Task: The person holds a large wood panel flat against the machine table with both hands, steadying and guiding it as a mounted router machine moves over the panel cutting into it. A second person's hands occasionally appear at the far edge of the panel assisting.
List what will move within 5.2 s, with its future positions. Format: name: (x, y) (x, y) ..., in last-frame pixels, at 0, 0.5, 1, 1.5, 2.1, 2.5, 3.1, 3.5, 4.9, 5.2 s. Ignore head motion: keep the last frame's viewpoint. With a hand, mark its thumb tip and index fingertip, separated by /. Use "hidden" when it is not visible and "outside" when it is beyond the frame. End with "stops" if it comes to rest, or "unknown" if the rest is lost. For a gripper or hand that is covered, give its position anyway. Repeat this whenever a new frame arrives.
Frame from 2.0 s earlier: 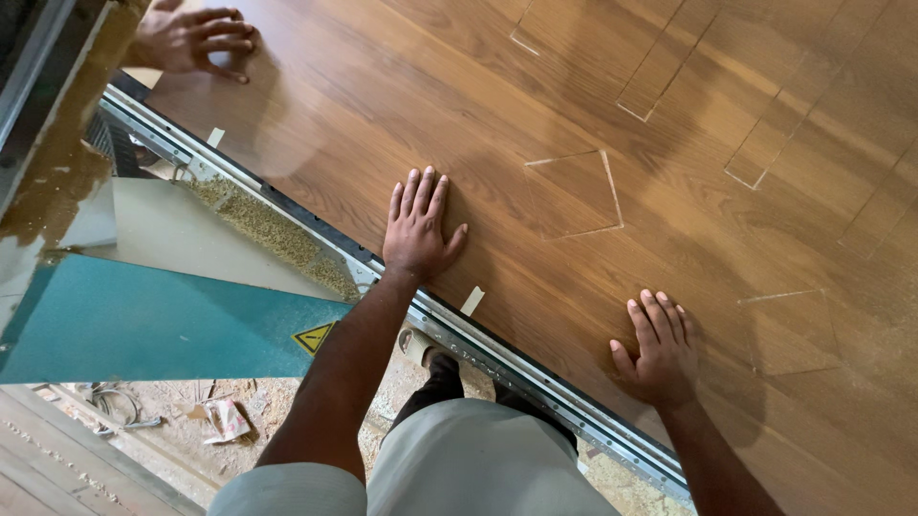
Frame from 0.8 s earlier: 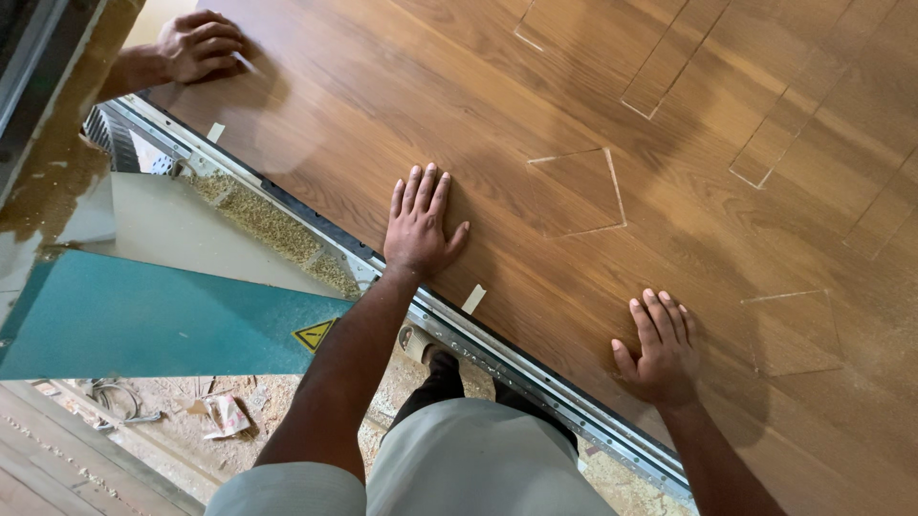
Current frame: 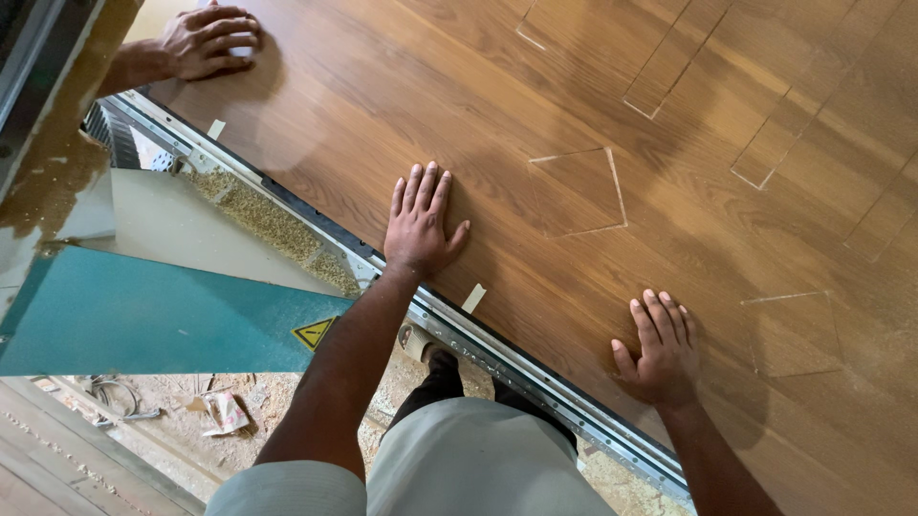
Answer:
left hand: (467, 223)/(444, 170) (467, 222)/(445, 169) (467, 222)/(445, 169) (466, 222)/(443, 168) (466, 224)/(443, 170) (465, 223)/(442, 170) (465, 224)/(443, 171) (467, 225)/(443, 172) (459, 227)/(436, 174) (439, 235)/(419, 179)
right hand: (617, 338)/(637, 302) (618, 339)/(636, 302) (617, 339)/(637, 302) (617, 340)/(635, 301) (616, 340)/(635, 303) (616, 341)/(635, 303) (618, 341)/(636, 303) (618, 343)/(636, 304) (612, 346)/(632, 306) (600, 353)/(623, 312)

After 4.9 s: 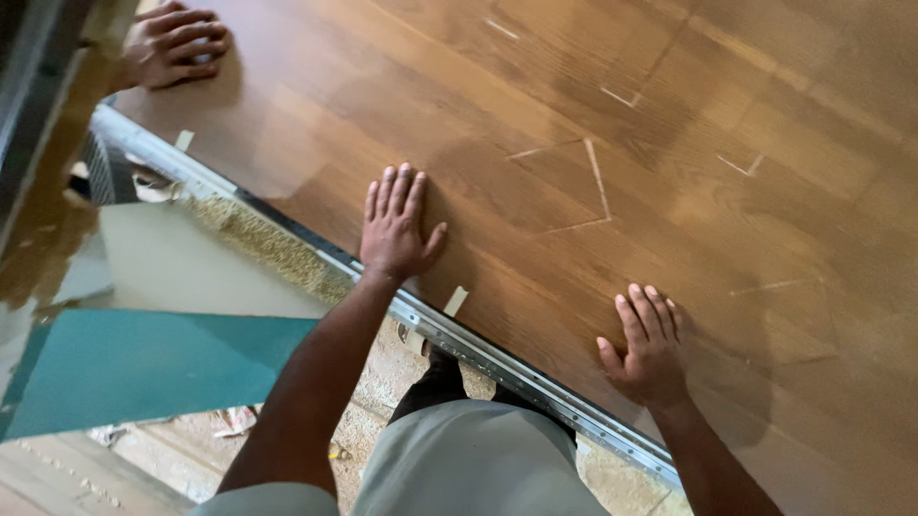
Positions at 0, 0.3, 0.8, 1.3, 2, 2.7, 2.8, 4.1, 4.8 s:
left hand: (442, 223)/(416, 170) (424, 232)/(400, 175) (392, 244)/(371, 190) (395, 245)/(371, 190) (465, 198)/(432, 143) (476, 200)/(444, 144) (473, 199)/(441, 145) (447, 206)/(420, 153) (444, 205)/(418, 152)
right hand: (602, 339)/(621, 297) (589, 346)/(611, 304) (573, 359)/(593, 316) (575, 356)/(594, 314) (619, 310)/(639, 268) (624, 315)/(644, 271) (623, 316)/(643, 271) (604, 318)/(625, 277) (601, 318)/(622, 276)

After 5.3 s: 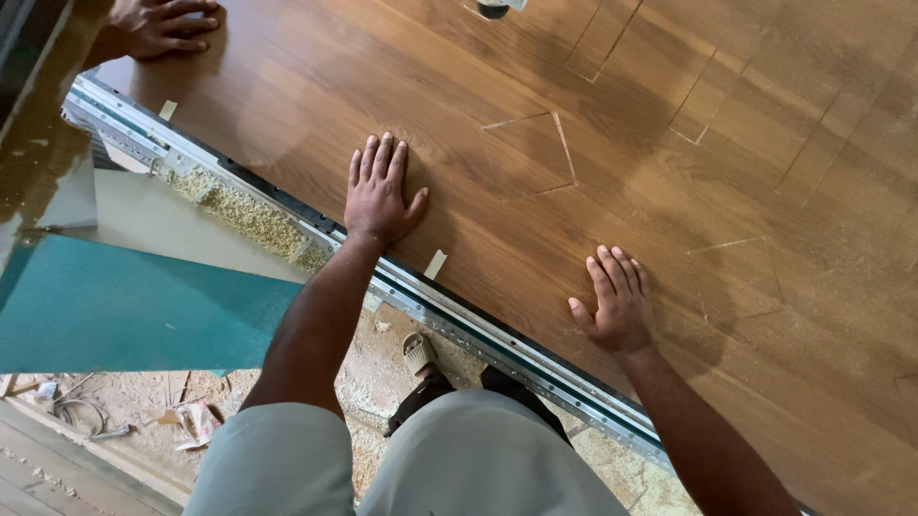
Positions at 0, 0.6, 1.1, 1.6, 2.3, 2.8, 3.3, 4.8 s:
left hand: (424, 190)/(399, 139) (423, 190)/(398, 139) (425, 185)/(399, 133) (428, 232)/(389, 193) (390, 410)/(367, 405) (420, 311)/(403, 281) (388, 147)/(360, 90) (378, 181)/(360, 123)
right hand: (572, 299)/(591, 259) (571, 297)/(590, 257) (570, 295)/(590, 254) (560, 283)/(582, 238) (557, 275)/(579, 234) (567, 274)/(586, 235) (585, 280)/(616, 245) (591, 317)/(620, 284)

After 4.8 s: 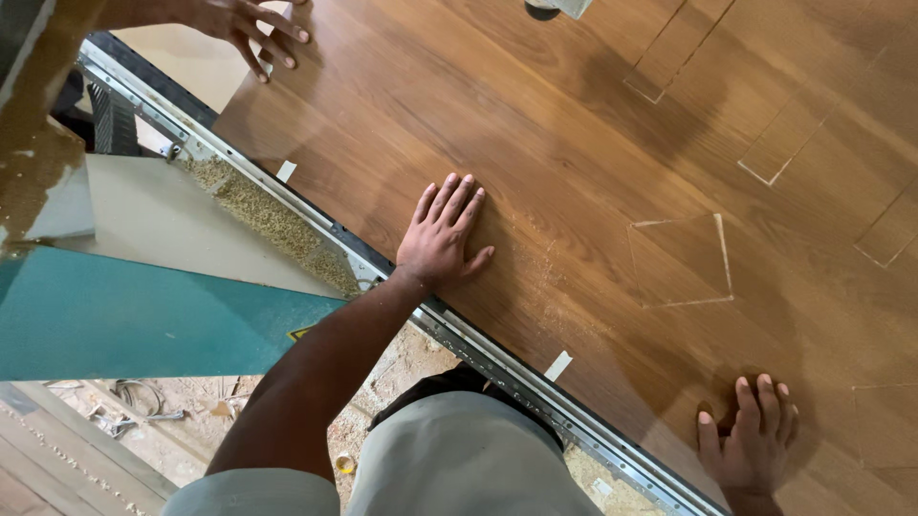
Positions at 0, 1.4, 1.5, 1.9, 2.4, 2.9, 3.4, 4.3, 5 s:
right hand: (704, 415)/(742, 384) (708, 413)/(744, 381) (707, 412)/(743, 379) (708, 409)/(745, 376) stops

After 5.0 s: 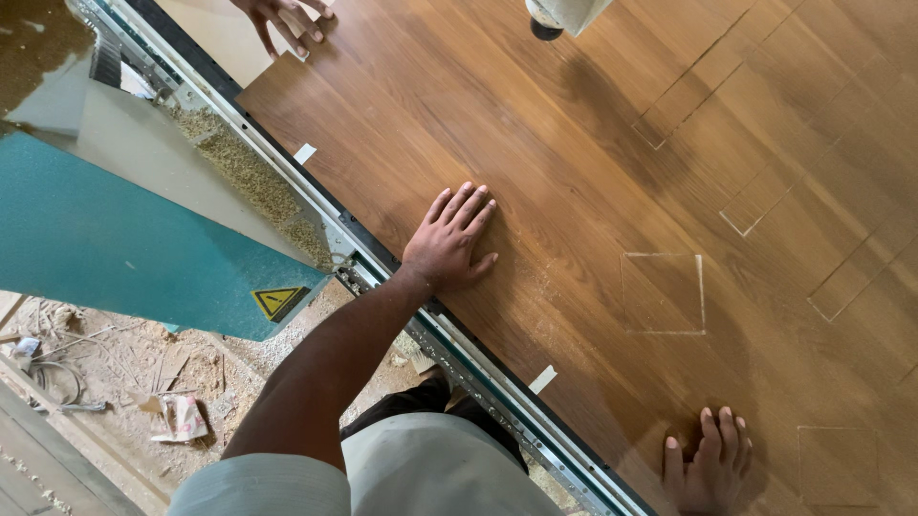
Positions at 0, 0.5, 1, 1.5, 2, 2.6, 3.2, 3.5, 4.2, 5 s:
right hand: (673, 439)/(707, 414) (671, 441)/(706, 417) (672, 440)/(707, 415) (672, 440)/(707, 415) (673, 441)/(707, 416) (672, 441)/(707, 415) (670, 439)/(709, 413) (670, 436)/(706, 410) (663, 429)/(701, 402) (655, 428)/(695, 401)

